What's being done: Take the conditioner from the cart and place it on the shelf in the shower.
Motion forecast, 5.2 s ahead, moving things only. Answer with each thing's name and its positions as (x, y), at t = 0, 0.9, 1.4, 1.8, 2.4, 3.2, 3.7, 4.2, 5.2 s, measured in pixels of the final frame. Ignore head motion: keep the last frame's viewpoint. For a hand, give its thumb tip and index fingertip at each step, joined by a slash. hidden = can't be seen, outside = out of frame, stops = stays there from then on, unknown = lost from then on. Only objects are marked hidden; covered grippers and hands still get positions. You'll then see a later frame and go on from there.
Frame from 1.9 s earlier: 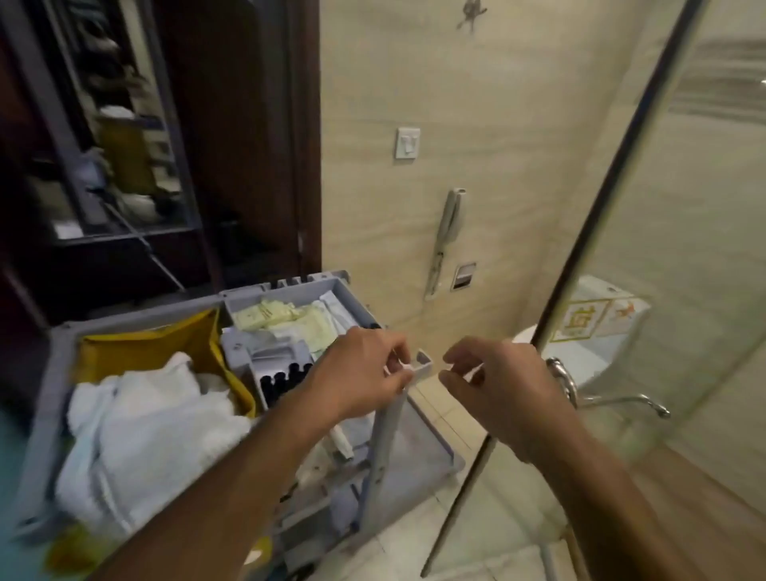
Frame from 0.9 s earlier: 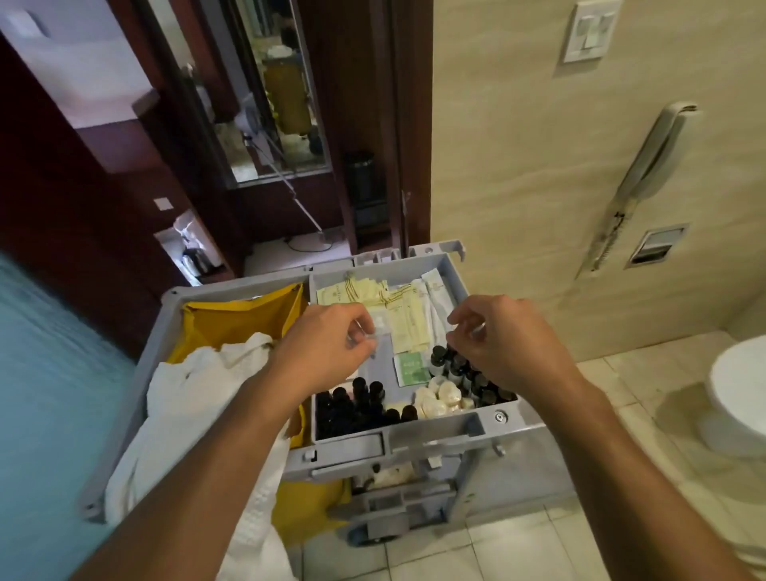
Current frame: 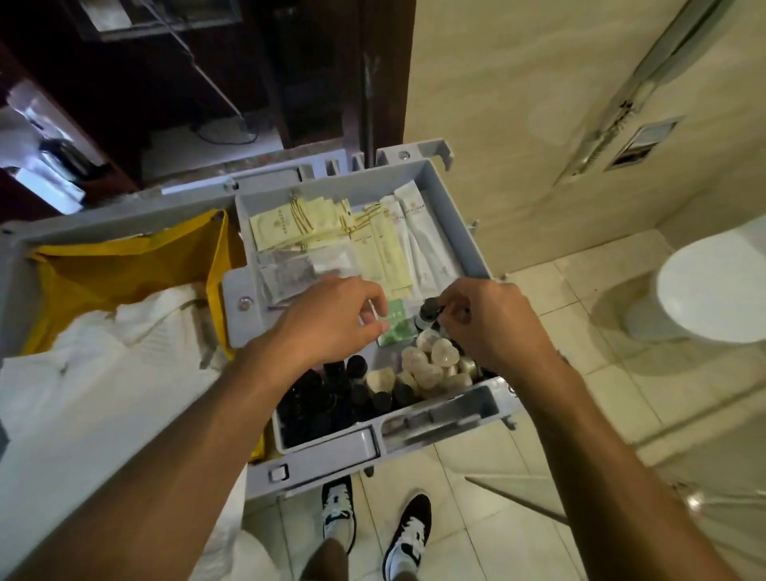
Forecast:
small dark bottle with white label: (335, 373) (335, 373) (330, 347) (334, 303) (380, 286) hidden hidden hidden hidden
small dark bottle with white label: (357, 373) (357, 373) (369, 348) (370, 304) (462, 289) hidden hidden hidden hidden
left hand: (388, 322)/(386, 314) (327, 368)/(344, 347) (336, 347)/(338, 331) (329, 281)/(354, 259) (384, 229)/(416, 217) unknown
right hand: (448, 310)/(439, 302) (368, 369)/(346, 351) (369, 352)/(365, 334) (374, 288)/(376, 271) (521, 250)/(483, 208) unknown

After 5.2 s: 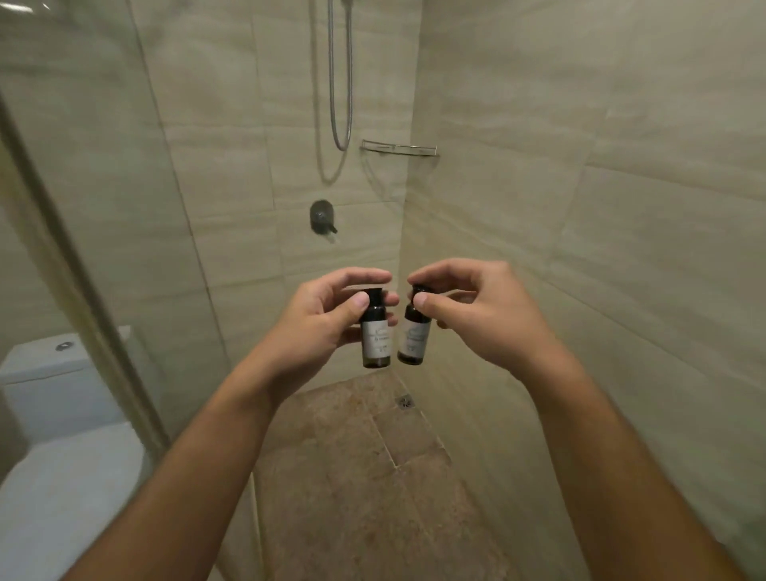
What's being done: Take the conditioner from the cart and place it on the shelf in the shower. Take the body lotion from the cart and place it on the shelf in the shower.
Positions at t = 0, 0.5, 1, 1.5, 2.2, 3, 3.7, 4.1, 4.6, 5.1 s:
small dark bottle with white label: (375, 329) (393, 206) (397, 152) (387, 129) (405, 122) (407, 139) (408, 140) (408, 140) (408, 140) hidden
small dark bottle with white label: (415, 326) (419, 201) (412, 151) (402, 124) (415, 122) (415, 140) (416, 141) (416, 141) (416, 141) hidden
left hand: (361, 297)/(386, 281) (387, 183)/(396, 183) (393, 133)/(397, 125) (385, 118)/(390, 110) (403, 114)/(407, 109) (407, 134)/(411, 128) (406, 133)/(410, 124) (414, 113)/(417, 110) (459, 139)/(462, 138) (527, 208)/(535, 206)
right hand: (417, 297)/(409, 282) (421, 186)/(417, 174) (413, 138)/(410, 129) (403, 115)/(401, 107) (416, 114)/(414, 109) (416, 137)/(413, 129) (417, 133)/(415, 124) (425, 124)/(422, 119) (466, 146)/(470, 144) (520, 222)/(536, 225)

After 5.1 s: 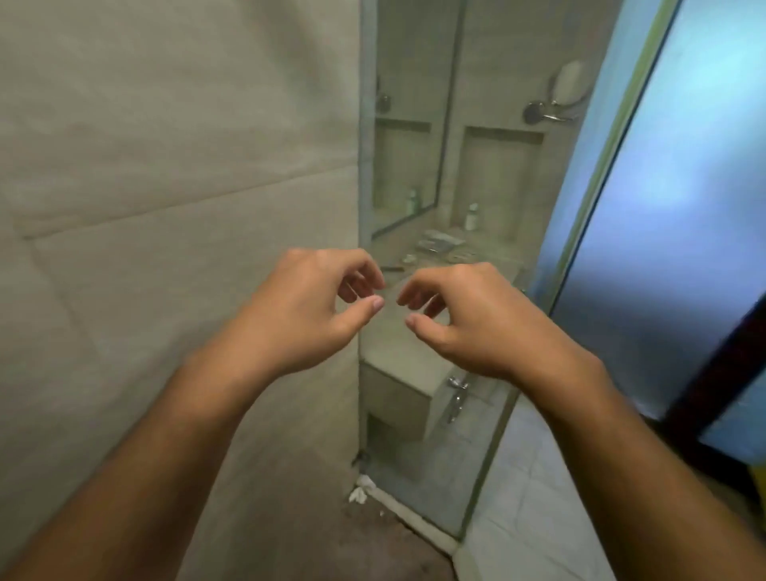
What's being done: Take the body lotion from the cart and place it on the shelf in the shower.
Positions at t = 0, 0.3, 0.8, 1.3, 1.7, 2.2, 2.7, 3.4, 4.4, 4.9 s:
left hand: (382, 301)/(381, 292) (632, 298)/(633, 293) outside outside outside outside outside outside outside outside
right hand: (401, 318)/(394, 305) (629, 307)/(620, 296) outside outside outside outside outside outside outside outside

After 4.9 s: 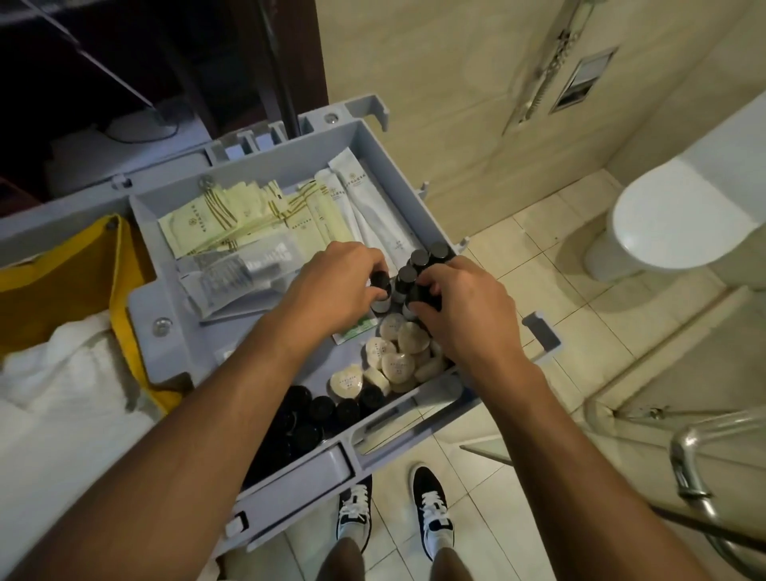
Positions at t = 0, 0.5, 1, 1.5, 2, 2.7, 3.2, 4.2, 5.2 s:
small dark bottle with pale blue label: (379, 291) (353, 213) hidden hidden hidden hidden hidden hidden hidden
small dark bottle with pale blue label: (415, 302) (423, 213) hidden hidden hidden hidden hidden hidden hidden
left hand: (386, 292)/(382, 277) (328, 166)/(375, 138) unknown
right hand: (413, 297)/(419, 275) (449, 176)/(430, 141) unknown

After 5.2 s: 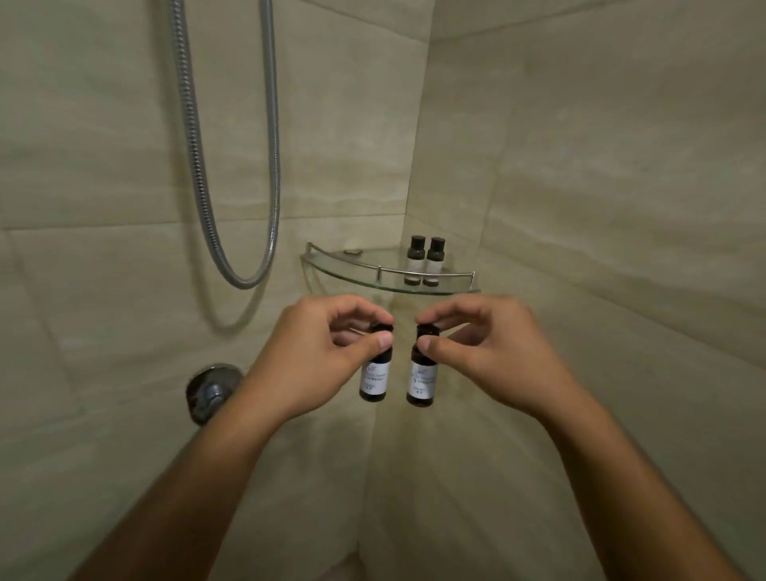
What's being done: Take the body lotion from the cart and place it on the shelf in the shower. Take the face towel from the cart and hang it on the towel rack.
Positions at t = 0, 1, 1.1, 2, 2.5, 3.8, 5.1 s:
small dark bottle with pale blue label: (376, 364) (366, 241) (368, 243) (368, 251) (366, 251) hidden hidden
small dark bottle with pale blue label: (423, 367) (388, 242) (389, 246) (388, 256) (385, 253) hidden hidden
left hand: (387, 338)/(392, 323) (375, 226)/(376, 218) (379, 228)/(378, 221) (376, 236)/(376, 227) (372, 218)/(374, 204) unknown
right hand: (418, 343)/(418, 325) (388, 230)/(384, 219) (387, 235)/(384, 224) (387, 245)/(386, 233) (392, 237)/(389, 220) unknown

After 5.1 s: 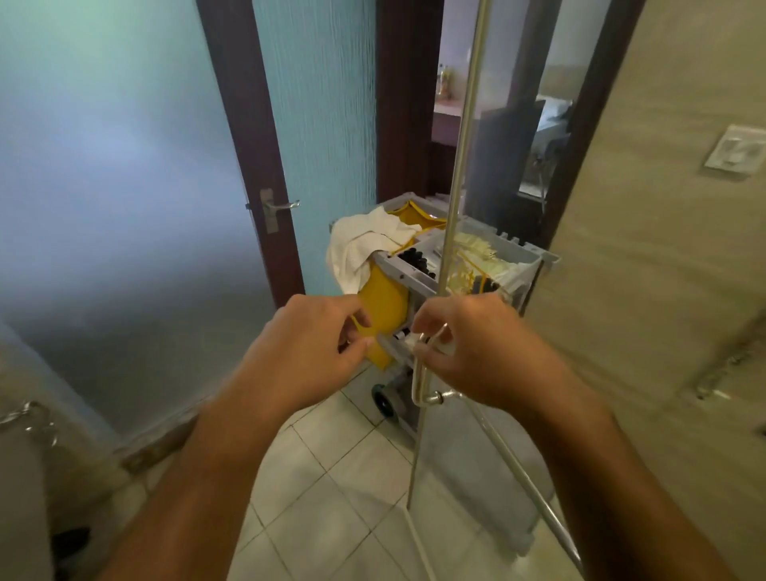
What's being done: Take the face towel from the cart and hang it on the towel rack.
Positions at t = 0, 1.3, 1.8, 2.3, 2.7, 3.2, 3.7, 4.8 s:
white waffle-textured face towel: (365, 243) (365, 243) (365, 243) (365, 243) (365, 243) (365, 243) (363, 244) (357, 176)
left hand: (375, 336)/(374, 322) (360, 228)/(364, 223) (420, 224)/(426, 221) (411, 220)/(416, 218) (369, 215)/(371, 214) (355, 217)/(349, 219) (348, 221)/(343, 223) (335, 144)/(336, 147)
right hand: (409, 347)/(406, 328) (371, 250)/(374, 245) (418, 244)/(423, 241) (416, 237)/(420, 237) (376, 223)/(380, 222) (359, 219)/(365, 220) (359, 220)/(364, 222) (378, 121)/(373, 121)

